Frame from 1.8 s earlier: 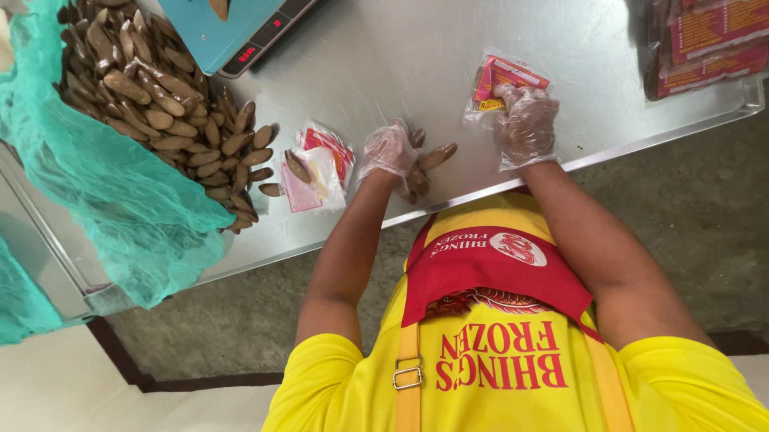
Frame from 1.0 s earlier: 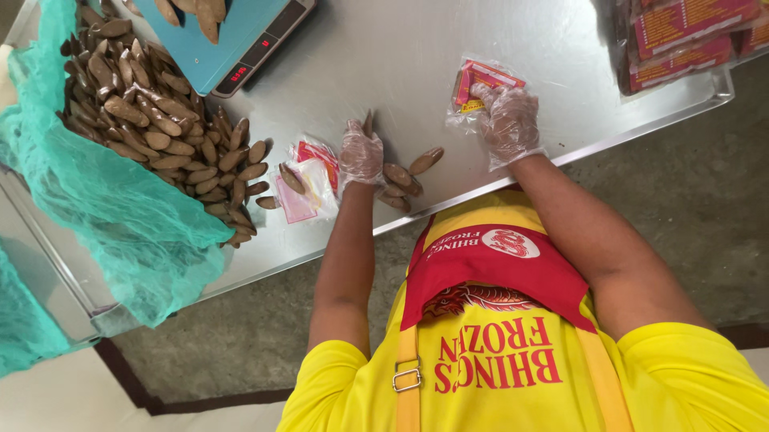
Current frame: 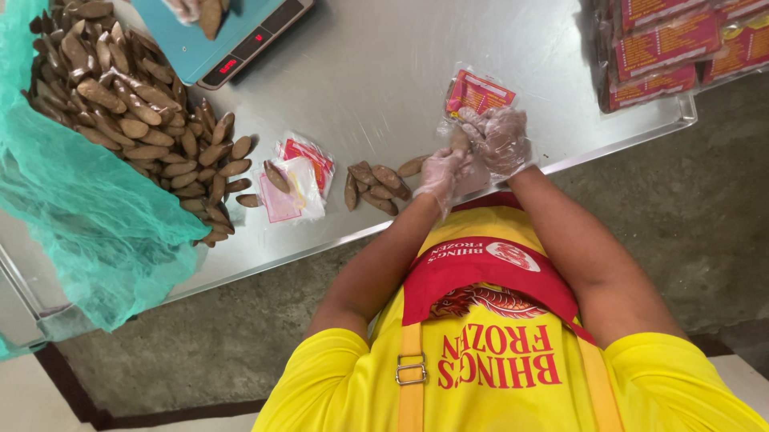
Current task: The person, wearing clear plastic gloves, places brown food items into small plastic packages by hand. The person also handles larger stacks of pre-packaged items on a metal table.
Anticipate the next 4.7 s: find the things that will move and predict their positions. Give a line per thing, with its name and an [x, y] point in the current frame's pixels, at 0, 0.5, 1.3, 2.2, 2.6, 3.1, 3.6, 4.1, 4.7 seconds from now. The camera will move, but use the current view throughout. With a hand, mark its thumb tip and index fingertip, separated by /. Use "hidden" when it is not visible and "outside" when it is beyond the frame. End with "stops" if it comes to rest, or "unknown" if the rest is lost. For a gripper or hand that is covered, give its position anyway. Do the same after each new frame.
brown oval food slice: hidden hidden hidden hidden hidden [352, 185] [376, 152] [457, 145] hidden
left hand: [461, 150]/[461, 147] [435, 143]/[438, 135] [420, 176]/[410, 160] [469, 144]/[463, 140] [468, 149]/[469, 139] [345, 177]/[341, 163] [378, 160]/[371, 150] [449, 155]/[447, 148] [450, 136]/[447, 134]
right hand: [464, 126]/[463, 111] [465, 129]/[462, 111] [487, 133]/[480, 97] [475, 145]/[472, 127] [474, 145]/[467, 127] [490, 110]/[491, 113] [488, 110]/[487, 118] [482, 100]/[472, 99] [436, 116]/[415, 110]

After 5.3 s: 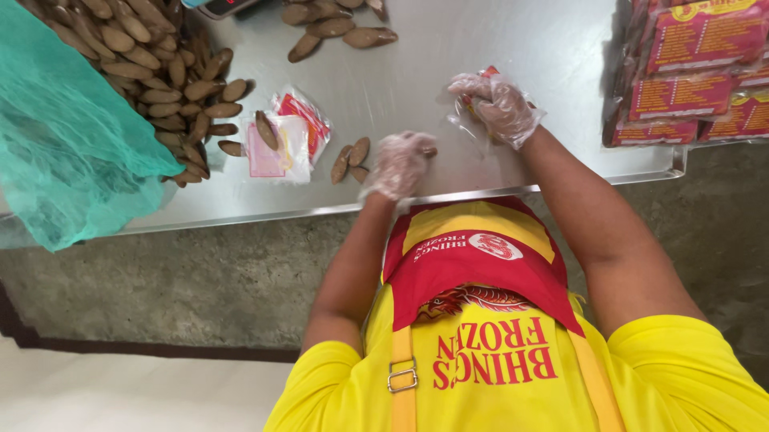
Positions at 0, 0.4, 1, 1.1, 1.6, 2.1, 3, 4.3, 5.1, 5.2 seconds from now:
red and yellow printed plastic pouch: [483, 102] [516, 105] [501, 110] [502, 111] [503, 111] [498, 106] [499, 107] [498, 108] [520, 108] [520, 106]
brown oval food slice: [427, 150] [427, 150] [427, 150] [427, 150] [434, 169] [467, 179] hidden hidden hidden hidden
brown oval food slice: [340, 164] [340, 164] [340, 164] [340, 164] [340, 164] [340, 164] [340, 164] [340, 164] [364, 170] [371, 162]
left hand: [420, 155]/[435, 144] [402, 181]/[409, 169] [473, 142]/[466, 142] [484, 138]/[478, 136] [414, 180]/[439, 165] [456, 187]/[460, 183] [471, 124]/[480, 125] [487, 138]/[482, 138] [349, 181]/[354, 157] [356, 178]/[358, 155]
right hand: [482, 106]/[456, 93] [470, 154]/[479, 117] [497, 139]/[501, 140] [492, 147]/[493, 136] [477, 148]/[493, 122] [477, 133]/[479, 121] [473, 140]/[474, 128] [488, 156]/[493, 156] [504, 151]/[516, 143] [504, 149]/[517, 129]

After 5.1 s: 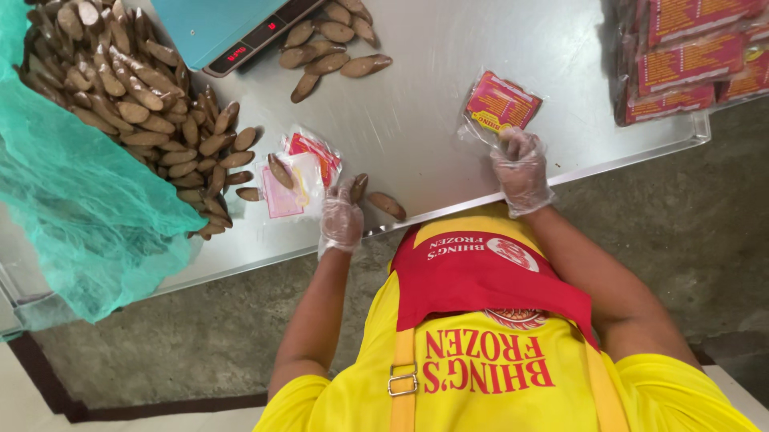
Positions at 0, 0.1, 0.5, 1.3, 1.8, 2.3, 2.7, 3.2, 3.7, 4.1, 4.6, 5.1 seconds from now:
red and yellow printed plastic pouch: [499, 108] [497, 106] [494, 106] [499, 101] [506, 103] [498, 102] [495, 94] [489, 98] [491, 112] [508, 113] [520, 118] [493, 138]
brown oval food slice: [358, 188] [362, 181] [437, 153] hidden hidden hidden hidden hidden hidden hidden hidden hidden
brown oval food slice: [387, 205] [387, 205] [387, 205] [387, 205] [406, 188] [468, 135] hidden hidden hidden hidden hidden hidden
left hand: [350, 203]/[352, 180] [355, 199]/[354, 177] [430, 167]/[437, 159] [432, 142]/[437, 130] [396, 197]/[399, 185] [465, 141]/[474, 139] [466, 117]/[460, 125] [458, 109]/[465, 94] [470, 115]/[482, 104] [515, 100]/[513, 117] [479, 131]/[470, 61] [459, 82]/[486, 104]
right hand: [492, 151]/[502, 142] [492, 149]/[499, 128] [486, 143]/[483, 131] [483, 143]/[484, 125] [494, 138]/[493, 125] [492, 135]/[489, 123] [490, 134]/[490, 119] [512, 131]/[530, 91] [530, 106]/[516, 92] [573, 84]/[584, 51] [546, 107]/[519, 91] [510, 136]/[497, 122]

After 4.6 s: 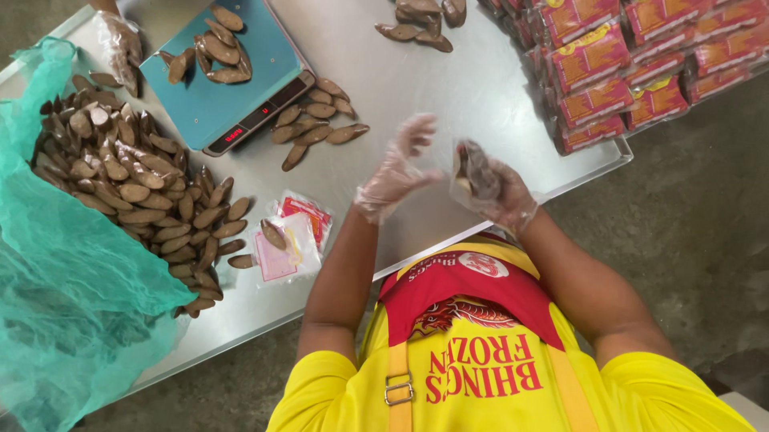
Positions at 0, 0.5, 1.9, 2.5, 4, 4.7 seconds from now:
red and yellow printed plastic pouch: [476, 172] [456, 190] [448, 204] [476, 138] [605, 68] [605, 68]
handful of brown food slices: [421, 20] [421, 20] [421, 20] [421, 20] outside [480, 129]
left hand: [440, 177]/[427, 125] [421, 144]/[445, 161] [443, 208]/[448, 185] [478, 144]/[473, 131] outside [487, 151]/[489, 148]
right hand: [493, 159]/[470, 148] [468, 183]/[457, 174] [472, 173]/[467, 167] [512, 180]/[516, 183] [513, 162]/[523, 170] [492, 104]/[504, 79]

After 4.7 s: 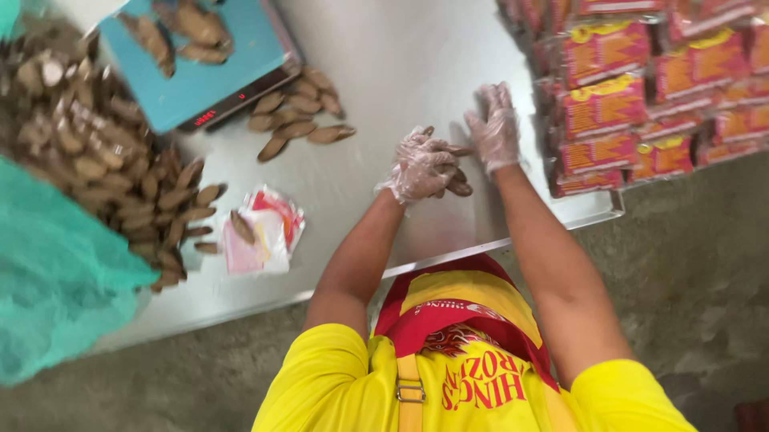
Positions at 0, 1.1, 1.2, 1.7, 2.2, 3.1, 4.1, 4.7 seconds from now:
red and yellow printed plastic pouch: hidden [339, 228] [338, 225] [356, 238] [354, 238] [417, 195] [524, 189] [509, 185]
handful of brown food slices: [442, 166] [430, 243] stops
brown oval food slice: hidden hidden hidden hidden hidden hidden [409, 239] [467, 215]
left hand: [454, 170]/[457, 166] [340, 227]/[336, 226] [338, 225]/[339, 226] [357, 244]/[354, 245] [362, 241]/[340, 236] [392, 206]/[390, 206] [410, 246]/[412, 237] [468, 225]/[459, 214]
right hand: [467, 115]/[483, 87] [364, 222]/[358, 216] [358, 230]/[353, 225] [367, 228]/[374, 220] [374, 239]/[379, 242] [441, 200]/[431, 201] [510, 205]/[507, 204] [491, 207]/[492, 189]

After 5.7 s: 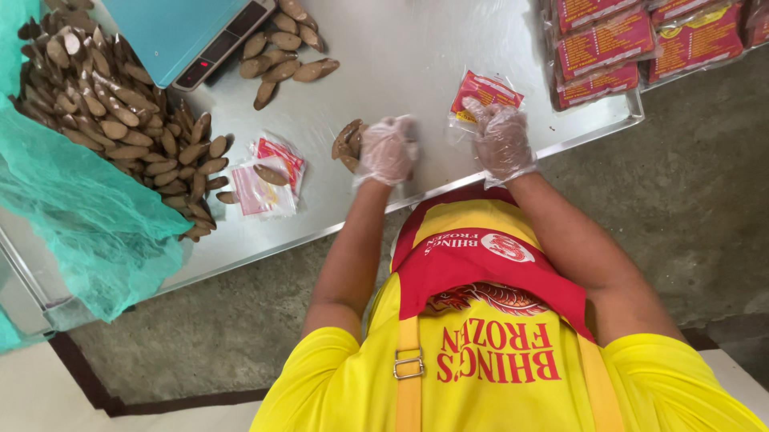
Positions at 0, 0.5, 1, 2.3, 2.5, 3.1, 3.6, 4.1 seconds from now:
handful of brown food slices: [353, 146] [353, 146] [353, 146] [353, 146] [353, 146] [353, 146] [376, 152] [351, 147]
brown oval food slice: [405, 141] [413, 136] [459, 141] hidden hidden hidden hidden hidden
left hand: [410, 145]/[409, 126] [430, 149]/[409, 137] [457, 148]/[458, 152] [470, 153]/[464, 137] [467, 147]/[463, 134] [488, 157]/[498, 144] [375, 176]/[386, 155] [405, 189]/[388, 171]
right hand: [480, 125]/[466, 102] [484, 132]/[478, 105] [470, 125]/[469, 111] [488, 129]/[488, 101] [500, 134]/[495, 106] [501, 153]/[491, 128] [526, 114]/[516, 109] [489, 108]/[482, 109]

